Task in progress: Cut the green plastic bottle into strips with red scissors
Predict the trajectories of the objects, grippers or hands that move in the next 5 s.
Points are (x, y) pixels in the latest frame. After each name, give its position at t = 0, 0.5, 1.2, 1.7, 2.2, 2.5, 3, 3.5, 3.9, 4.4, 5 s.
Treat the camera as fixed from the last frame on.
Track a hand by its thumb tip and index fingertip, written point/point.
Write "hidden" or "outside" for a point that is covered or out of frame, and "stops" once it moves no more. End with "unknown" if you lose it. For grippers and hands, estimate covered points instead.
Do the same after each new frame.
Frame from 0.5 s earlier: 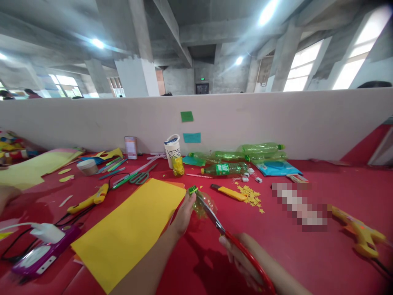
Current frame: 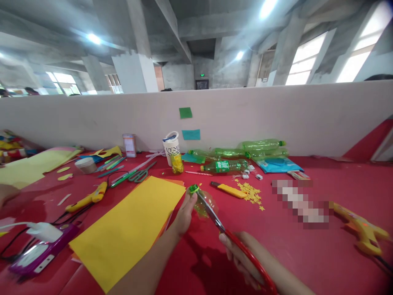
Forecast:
cut green plastic bottle top: (201, 202) (199, 199) (189, 192) (190, 194) (194, 196) (194, 196) (192, 195) (194, 195) (193, 196) (195, 197) (196, 198)
left hand: (195, 196)/(196, 190) (196, 194)/(197, 188) (186, 186)/(191, 185) (188, 187)/(193, 186) (192, 189)/(196, 189) (192, 189)/(196, 188) (189, 188)/(193, 188) (191, 189)/(194, 188) stops
right hand: (218, 230)/(231, 255) (216, 231)/(228, 255) (221, 237)/(239, 248) (220, 232)/(234, 248) (220, 230)/(233, 250) (220, 232)/(234, 250) (218, 234)/(233, 252) (219, 233)/(234, 252) (218, 234)/(234, 253) (217, 233)/(233, 252) (218, 233)/(231, 255)

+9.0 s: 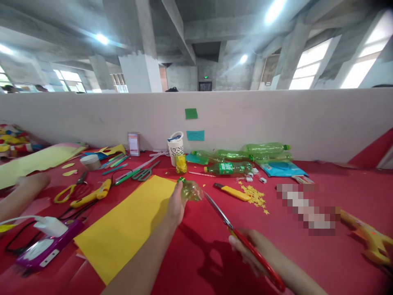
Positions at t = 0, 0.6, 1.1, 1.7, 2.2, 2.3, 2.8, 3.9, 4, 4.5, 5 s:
cut green plastic bottle top: (190, 190) (191, 192) (195, 193) (197, 195) (198, 195) (198, 195) (197, 195) (199, 197) stops
left hand: (183, 182)/(189, 182) (188, 184)/(193, 183) (192, 185)/(198, 184) (195, 187)/(201, 186) (197, 189)/(202, 188) (197, 188)/(201, 188) (197, 189)/(199, 188) (196, 189)/(199, 190) (196, 189)/(199, 189) (198, 190)/(201, 187) (196, 189)/(198, 186)

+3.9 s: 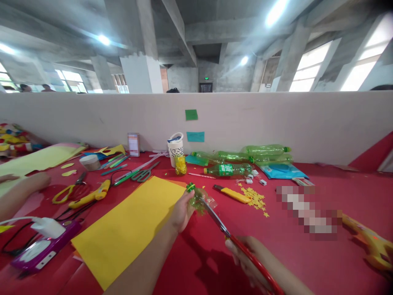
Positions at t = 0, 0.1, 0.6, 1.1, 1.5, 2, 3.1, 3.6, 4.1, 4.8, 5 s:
cut green plastic bottle top: (198, 199) (198, 199) (201, 201) (200, 200) (202, 201) (202, 201) (203, 203) (189, 194) (197, 198) stops
left hand: (195, 191)/(199, 192) (195, 191)/(198, 192) (197, 192)/(200, 190) (196, 192)/(197, 188) (198, 194)/(201, 190) (197, 194)/(200, 189) (198, 198)/(197, 190) (184, 185)/(188, 186) (195, 191)/(198, 190) stops

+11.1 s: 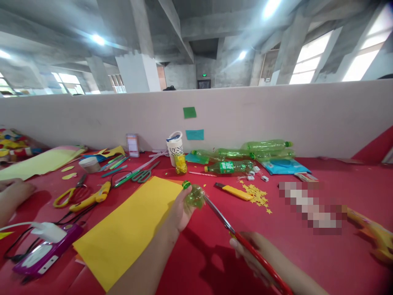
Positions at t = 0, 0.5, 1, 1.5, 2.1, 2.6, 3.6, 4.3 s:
cut green plastic bottle top: (195, 196) (196, 196) (195, 196) (193, 196) (196, 197) (198, 199) (200, 200) (202, 201)
right hand: (228, 235)/(239, 255) (228, 235)/(237, 258) (223, 240)/(241, 262) (221, 244)/(239, 263) (221, 244)/(238, 263) (226, 239)/(238, 263) (220, 245)/(238, 261) (225, 239)/(238, 262)

